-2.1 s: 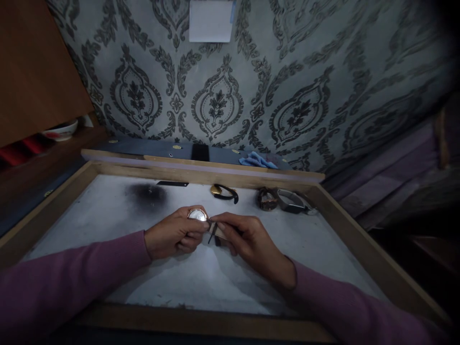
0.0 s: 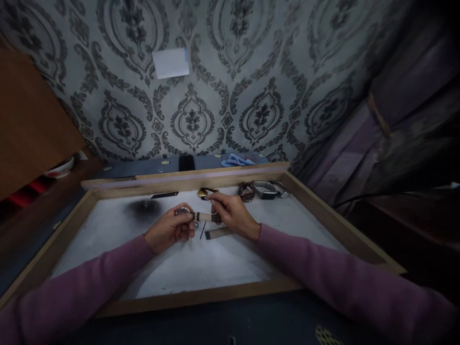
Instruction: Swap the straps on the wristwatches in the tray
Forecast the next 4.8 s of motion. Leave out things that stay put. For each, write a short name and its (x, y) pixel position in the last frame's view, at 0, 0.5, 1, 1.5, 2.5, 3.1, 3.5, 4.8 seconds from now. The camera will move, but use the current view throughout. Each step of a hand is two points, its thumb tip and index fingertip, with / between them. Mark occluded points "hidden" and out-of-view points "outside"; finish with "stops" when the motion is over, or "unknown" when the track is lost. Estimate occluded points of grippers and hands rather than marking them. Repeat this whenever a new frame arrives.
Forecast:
silver wristwatch with beige buckle strap: (185, 212) (181, 209) (181, 208) (171, 208) (172, 213) (173, 217) stops
small metal spring bar: (203, 198) hidden hidden hidden (186, 211) (185, 217) (184, 217) hidden
left hand: (197, 215)/(190, 215) (194, 211)/(186, 212) (193, 208)/(186, 209) (184, 210)/(179, 211) (185, 216)/(181, 221) (185, 218)/(182, 224) (184, 217)/(181, 222) (185, 220)/(181, 225)

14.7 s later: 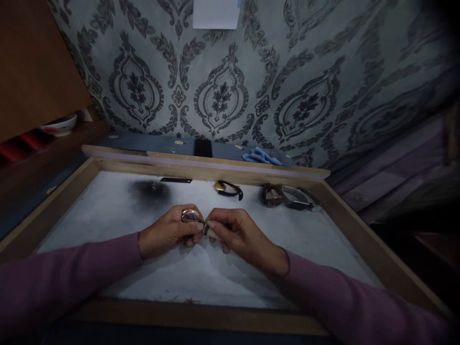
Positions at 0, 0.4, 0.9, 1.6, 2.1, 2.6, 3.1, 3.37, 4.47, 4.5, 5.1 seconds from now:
small metal spring bar: hidden hidden hidden hidden hidden hidden (210, 209) (210, 208) (218, 198) stops
left hand: (209, 226)/(199, 227) (210, 225)/(200, 223) (209, 225)/(200, 225) (207, 222)/(199, 222) (206, 223)/(199, 221) (205, 220)/(199, 218) (205, 211)/(199, 218) (203, 206)/(196, 218) (207, 224)/(200, 216) (207, 223)/(201, 216) (214, 210)/(203, 211)
right hand: (205, 223)/(209, 237) (206, 222)/(208, 236) (204, 224)/(207, 238) (207, 223)/(204, 235) (208, 222)/(205, 234) (208, 218)/(207, 230) (211, 211)/(210, 220) (212, 209)/(211, 218) (217, 199)/(219, 207) (218, 199)/(220, 207) (221, 198)/(221, 204)

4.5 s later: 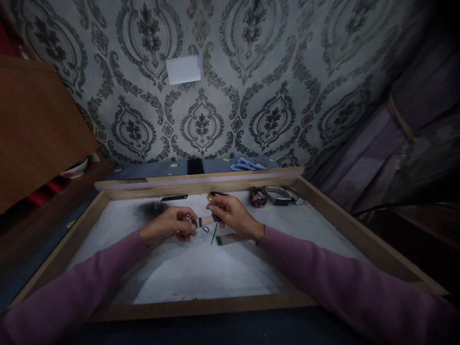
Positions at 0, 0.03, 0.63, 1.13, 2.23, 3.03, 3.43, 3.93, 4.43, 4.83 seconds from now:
silver wristwatch with beige buckle strap: (189, 224) (189, 224) (190, 223) (187, 215) (191, 211) (205, 207) (204, 207) (207, 205) (204, 212) (201, 208)
left hand: (200, 228)/(196, 224) (200, 228)/(196, 224) (204, 216)/(197, 219) (196, 222)/(190, 216) (198, 212)/(196, 206) (203, 222)/(203, 223) (197, 224)/(201, 224) (188, 200)/(196, 217) (207, 212)/(202, 219) (209, 208)/(200, 216)
right hand: (207, 207)/(211, 214) (208, 207)/(211, 214) (210, 206)/(212, 211) (208, 205)/(210, 209) (201, 208)/(200, 219) (204, 204)/(206, 209) (202, 208)/(207, 212) (206, 204)/(211, 208) (201, 212)/(207, 215) (207, 207)/(210, 214)

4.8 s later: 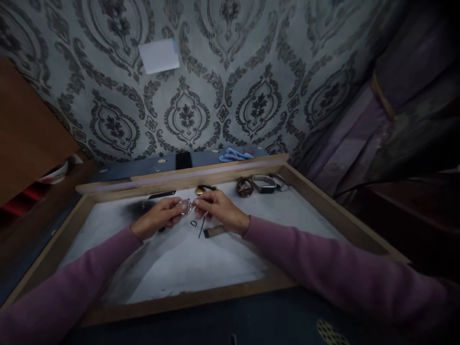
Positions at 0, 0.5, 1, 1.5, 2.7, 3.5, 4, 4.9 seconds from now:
silver wristwatch with beige buckle strap: (185, 206) (192, 217) stops
long beige leather strap half: (217, 230) (217, 230) (220, 231) (218, 231) (214, 227) (213, 232) (211, 234) (208, 238)
left hand: (192, 205)/(186, 213) (196, 217)/(188, 225) (188, 214)/(186, 215) (202, 236)/(205, 233) (207, 220)/(202, 221) (200, 220)/(194, 225) (198, 220)/(193, 230) (200, 225)/(194, 231)
right hand: (191, 204)/(195, 210) (216, 216)/(215, 221) (220, 235)/(219, 225) (222, 234)/(222, 228) (216, 230)/(222, 230) (202, 227)/(213, 230) (200, 218)/(200, 212) (193, 223)/(200, 235)

